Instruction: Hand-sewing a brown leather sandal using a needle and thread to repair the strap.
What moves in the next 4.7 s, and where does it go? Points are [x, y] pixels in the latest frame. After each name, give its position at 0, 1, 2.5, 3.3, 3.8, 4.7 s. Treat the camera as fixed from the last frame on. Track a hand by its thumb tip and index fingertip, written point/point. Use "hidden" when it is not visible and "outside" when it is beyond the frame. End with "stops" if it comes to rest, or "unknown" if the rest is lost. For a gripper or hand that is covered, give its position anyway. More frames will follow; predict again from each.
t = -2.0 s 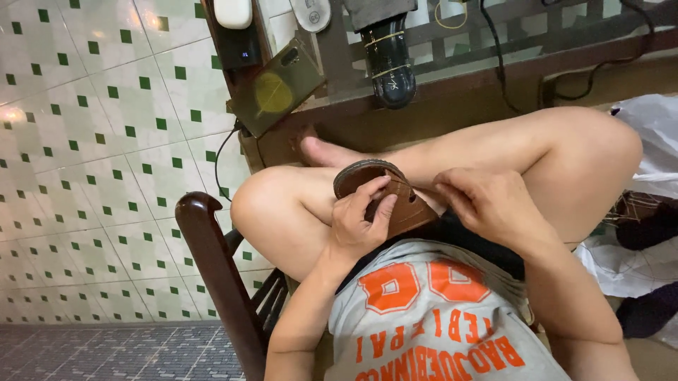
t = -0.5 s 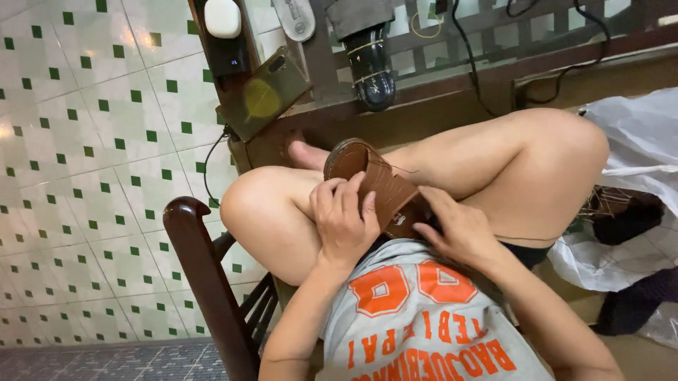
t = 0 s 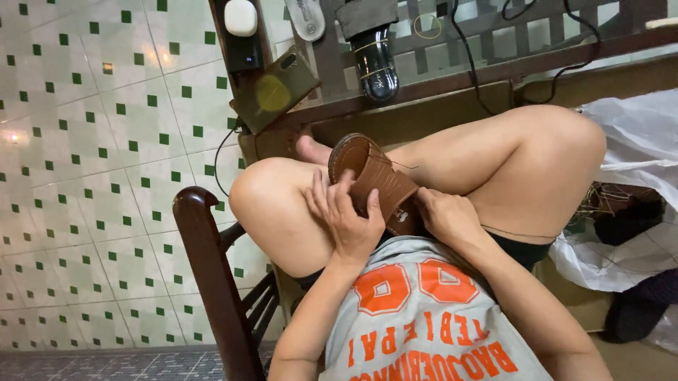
brown leather sandal: [379, 186] [361, 216] outside outside [354, 248] [352, 165]
needle with brown thread: [413, 186] [421, 267] outside [576, 348] [570, 158] [394, 179]
left hand: [374, 189]/[352, 175] [344, 216]/[339, 190] outside/[397, 361] outside/[379, 365] [323, 255]/[310, 210] [320, 165]/[322, 147]
right hand: [421, 205]/[425, 204] [434, 264]/[427, 264] outside [614, 362]/[594, 338] [578, 154]/[589, 155] [401, 178]/[394, 180]

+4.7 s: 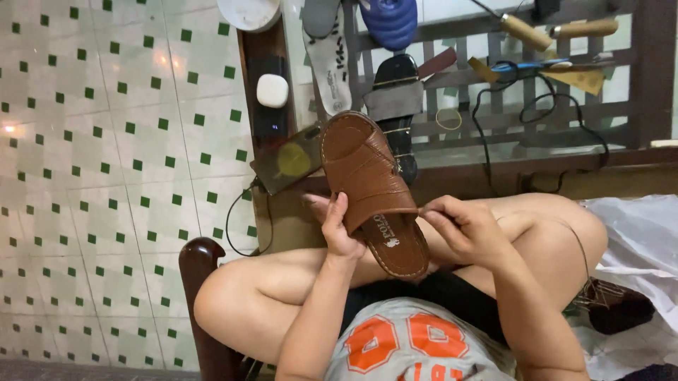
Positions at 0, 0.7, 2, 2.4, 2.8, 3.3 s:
brown leather sandal: [372, 193] [385, 195] [391, 178] stops
needle with brown thread: [420, 213] [407, 190] [425, 164] [428, 164] [427, 163] [418, 170]
left hand: [342, 188]/[342, 171] [360, 183]/[373, 169] [402, 211]/[413, 225] [405, 205]/[413, 219] [405, 203]/[411, 216] [386, 200]/[391, 216]
right hand: [427, 213]/[419, 213] [412, 186]/[415, 185] [408, 176]/[416, 186] [410, 180]/[418, 189] [407, 176]/[417, 187] [429, 173]/[414, 173]

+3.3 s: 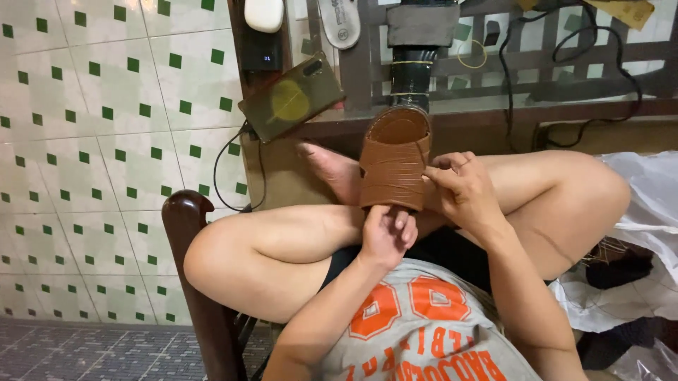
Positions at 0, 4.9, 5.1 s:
needle with brown thread: [426, 173] outside [137, 322]
left hand: [389, 198]/[394, 218] [89, 375]/outside [152, 329]/[138, 324]
right hand: [437, 175]/[421, 176] [396, 233]/[397, 222] [385, 214]/[384, 224]

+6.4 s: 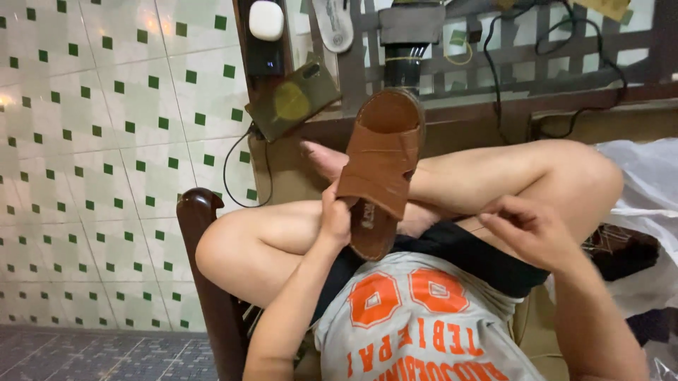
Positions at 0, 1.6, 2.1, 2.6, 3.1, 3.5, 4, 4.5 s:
brown leather sandal: [380, 171] [309, 221] [261, 235] [284, 217] [330, 203] [354, 185] [352, 165] [379, 188]
needle with brown thread: [479, 216] hidden hidden [485, 233] [412, 175] [412, 167] [410, 205] [412, 188]
left hand: [355, 197]/[361, 184] [257, 229]/[292, 209] [215, 236]/[259, 216] [243, 215]/[275, 200] [281, 210]/[307, 190] [307, 204]/[328, 180] [316, 196]/[325, 165] [353, 198]/[361, 186]

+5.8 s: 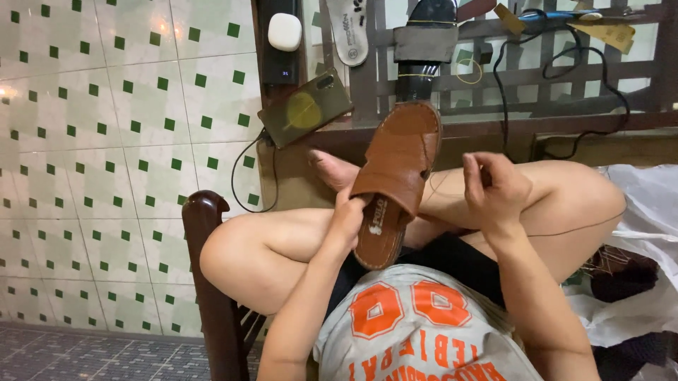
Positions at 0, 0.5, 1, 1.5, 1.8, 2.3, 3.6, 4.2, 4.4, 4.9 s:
brown leather sandal: [396, 180] [390, 158] [369, 163] [406, 150] [402, 153] [406, 151] [408, 151] [404, 156] stops
needle with brown thread: [459, 164] [446, 121] [437, 125] [485, 96] [475, 110] [500, 108] [445, 103] [439, 105] [436, 101] [432, 97]
black sandal with gray strap and rubber bands: [424, 59] [424, 59] [424, 59] [451, 46] stops
left hand: [377, 196]/[367, 175] [368, 189]/[358, 156] [360, 186]/[351, 166] [384, 181]/[380, 155] [384, 187]/[364, 170] [451, 171]/[445, 177] [405, 127]/[413, 113] [413, 116]/[418, 103] [415, 119]/[421, 108] [428, 108]/[430, 92]
right hand: [470, 155]/[469, 156] [451, 118]/[452, 120] [444, 122]/[446, 125] [489, 97]/[488, 104] [478, 109]/[481, 112] [504, 108]/[508, 110] [446, 107]/[447, 103] [446, 108]/[452, 105] [441, 101]/[446, 102] [440, 97]/[443, 96]

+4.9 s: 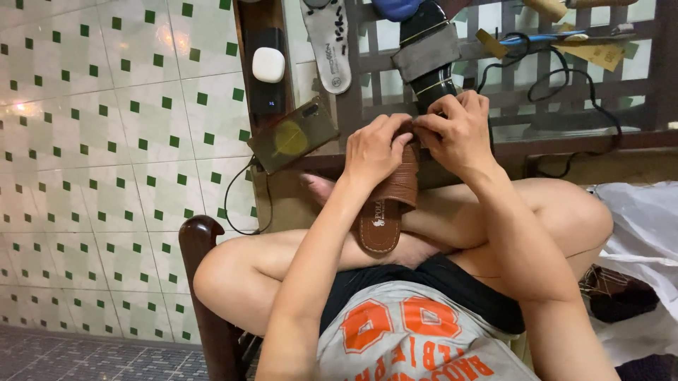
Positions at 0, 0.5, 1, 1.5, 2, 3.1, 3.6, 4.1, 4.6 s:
needle with brown thread: [411, 125] [366, 122] [217, 171] [116, 254] [390, 134] [43, 269] [117, 270] [182, 270] [240, 270]
left hand: [407, 136]/[408, 120] [357, 133]/[359, 126] [206, 169]/[204, 169] [102, 247]/[101, 243] [389, 141]/[378, 130] [31, 268]/[25, 260] unknown
right hand: [419, 125]/[421, 124] [418, 124]/[422, 125] [418, 123]/[422, 126] [414, 116]/[416, 121] [413, 126]/[418, 125] [407, 118]/[409, 119] stops

